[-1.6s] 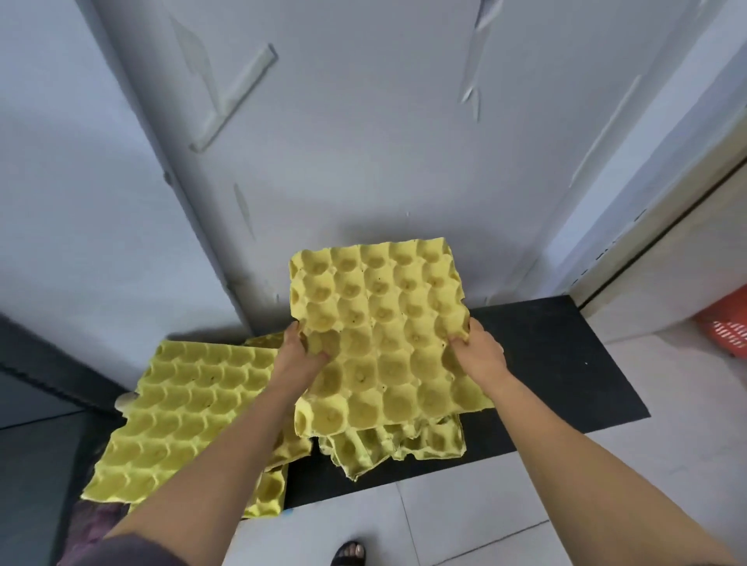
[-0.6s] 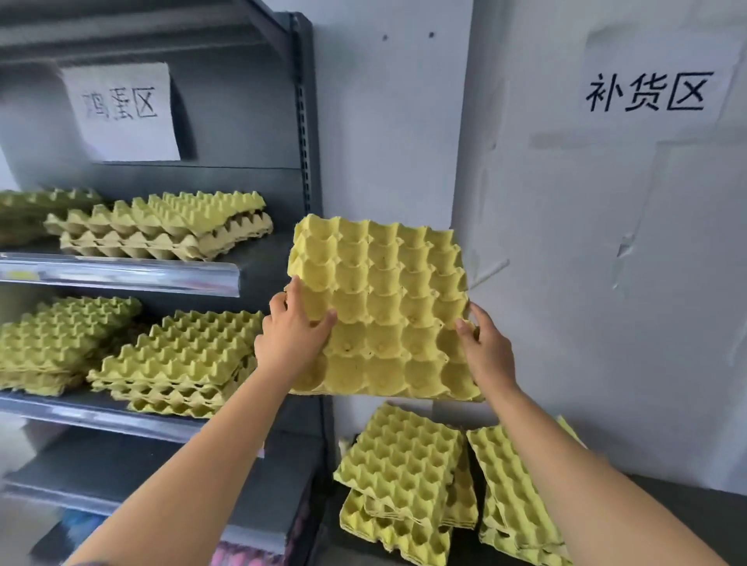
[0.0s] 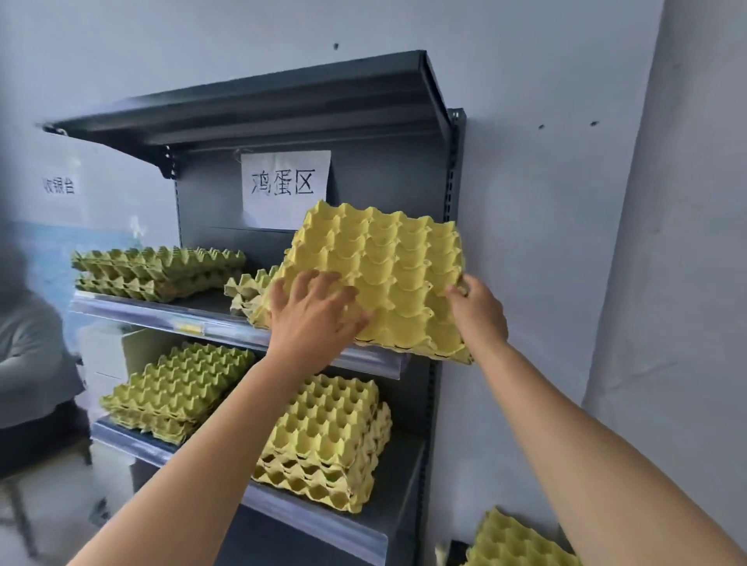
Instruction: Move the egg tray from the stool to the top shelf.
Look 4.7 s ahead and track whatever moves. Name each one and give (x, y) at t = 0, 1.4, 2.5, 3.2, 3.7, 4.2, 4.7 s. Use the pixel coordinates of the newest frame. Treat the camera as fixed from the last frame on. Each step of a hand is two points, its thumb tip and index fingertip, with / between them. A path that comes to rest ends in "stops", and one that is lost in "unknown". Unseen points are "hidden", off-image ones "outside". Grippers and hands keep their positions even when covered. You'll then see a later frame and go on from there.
yellow egg tray: (371, 280) (326, 266) hidden hidden hidden hidden (309, 255)
yellow egg tray: (514, 544) (514, 544) (514, 544) (514, 544) outside (570, 553) (552, 559)
left hand: (372, 307)/(360, 285) (297, 246)/(299, 240) (603, 492)/(605, 489) outside/(519, 565) outside (522, 529)/(488, 517) (491, 538)/(443, 517)
right hand: (451, 279)/(462, 270) (361, 234)/(368, 230) (716, 542)/(711, 526) outside outside outside outside

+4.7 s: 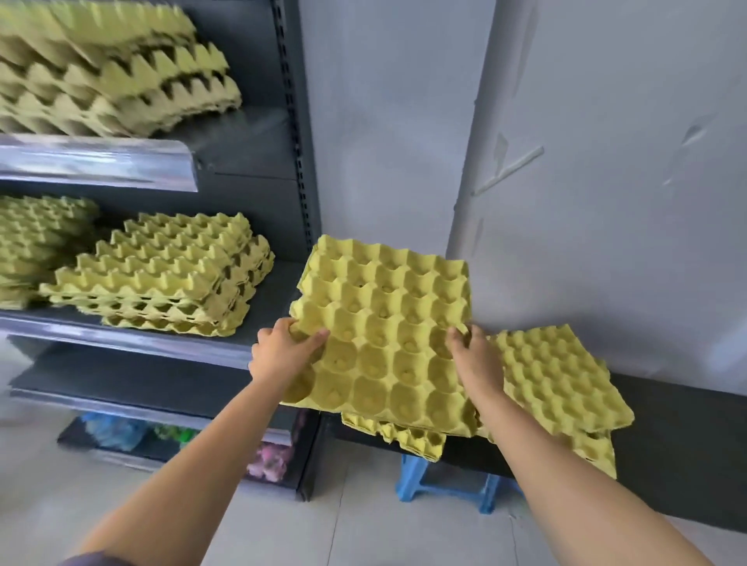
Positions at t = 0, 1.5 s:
yellow egg tray: (383, 333) (151, 248)
left hand: (325, 326)/(290, 318) (101, 250)/(96, 224)
right hand: (451, 324)/(465, 324) (215, 234)/(231, 227)

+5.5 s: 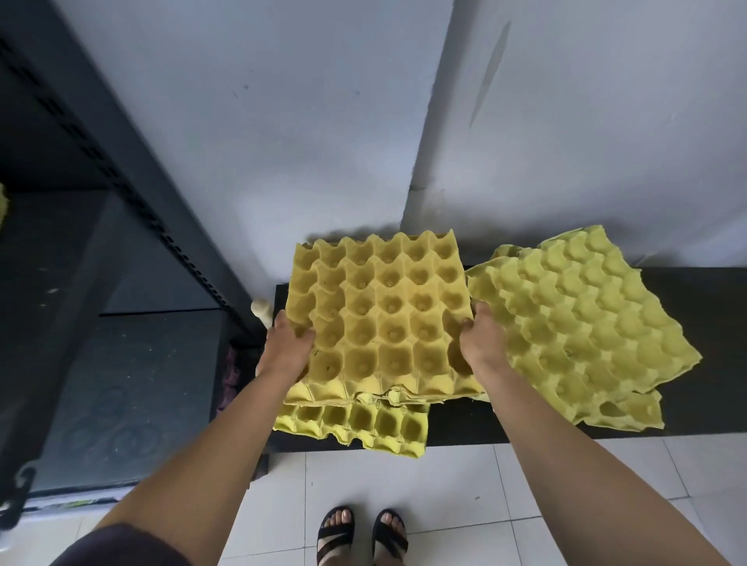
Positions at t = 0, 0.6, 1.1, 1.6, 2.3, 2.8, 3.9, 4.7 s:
left hand: (311, 326)/(286, 310) (304, 349)/(236, 299) unknown
right hand: (473, 320)/(472, 306) (509, 333)/(544, 325) outside unknown

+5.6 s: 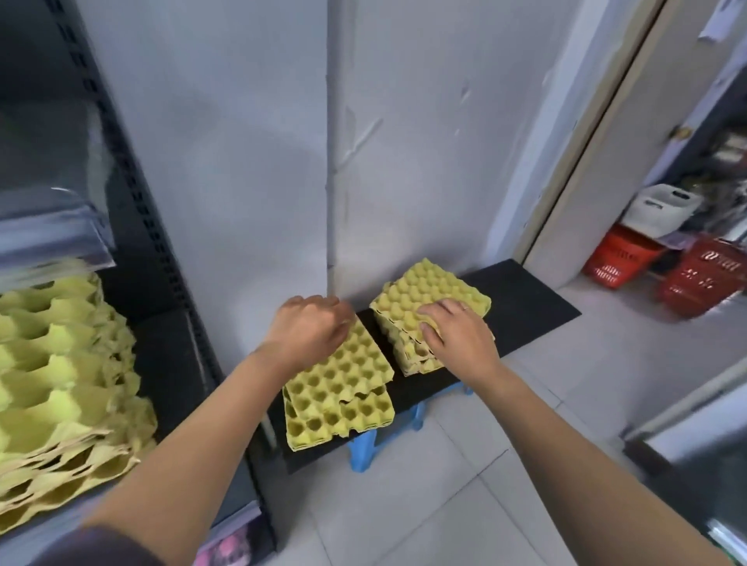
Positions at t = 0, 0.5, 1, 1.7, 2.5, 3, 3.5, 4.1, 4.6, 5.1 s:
yellow egg tray: (338, 368) (338, 368) (338, 368) (333, 347) (348, 307) (267, 334) outside outside outside outside
left hand: (347, 318)/(345, 316) (332, 331)/(332, 326) (314, 368)/(306, 351) (320, 374)/(281, 363) (318, 342)/(277, 319) (228, 410)/(162, 386) outside outside outside outside
right hand: (422, 323)/(419, 315) (397, 320)/(392, 305) (377, 344)/(379, 332) (369, 344)/(377, 335) (399, 300)/(415, 285) (356, 323)/(373, 284) (63, 397)/(158, 315) outside outside outside

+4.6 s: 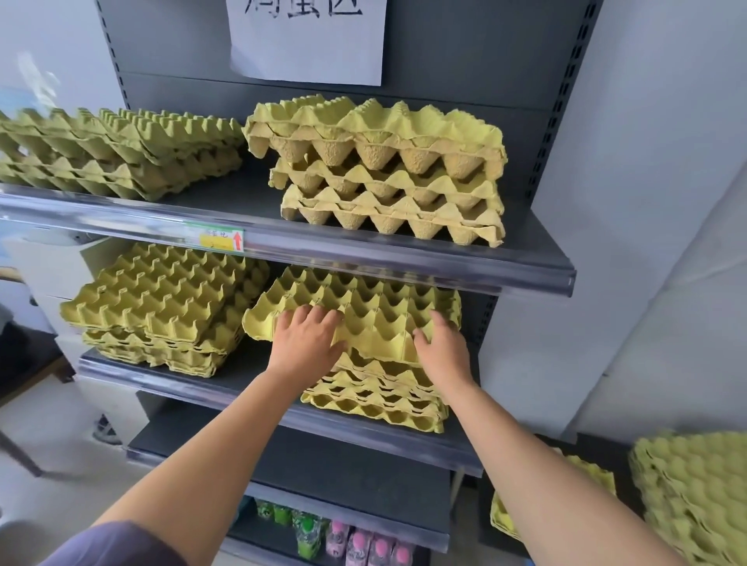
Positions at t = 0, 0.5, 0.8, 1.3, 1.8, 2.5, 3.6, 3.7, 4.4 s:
yellow egg tray: (698, 490) (698, 490) (698, 490) (698, 490) (698, 490) (732, 509) (675, 487) (677, 476) (694, 490)
left hand: (348, 338)/(341, 309) (378, 347)/(377, 331) (512, 362)/(504, 358) outside outside outside (730, 475)/(669, 441) (735, 462)/(677, 429) (741, 466)/(694, 434)
right hand: (415, 329)/(426, 310) (437, 346)/(446, 327) (550, 375)/(555, 366) outside outside outside outside outside outside

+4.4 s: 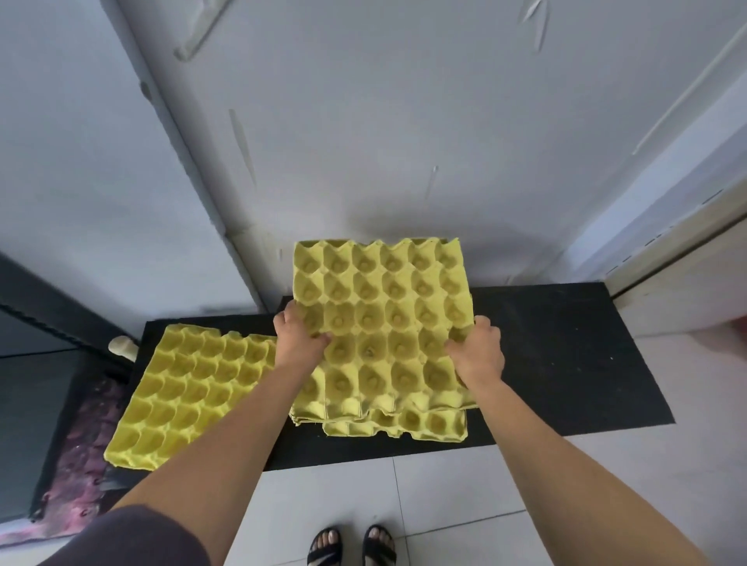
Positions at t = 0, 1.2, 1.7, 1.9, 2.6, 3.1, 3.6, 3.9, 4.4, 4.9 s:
yellow egg tray: (382, 327) (378, 331) (298, 308) (224, 365) outside hidden hidden hidden hidden outside
left hand: (333, 334)/(297, 300) (327, 331)/(308, 311) (160, 375)/(87, 311) outside unknown
right hand: (450, 342)/(471, 328) (440, 346)/(461, 317) (377, 341)/(408, 297) (304, 432)/(362, 342) unknown

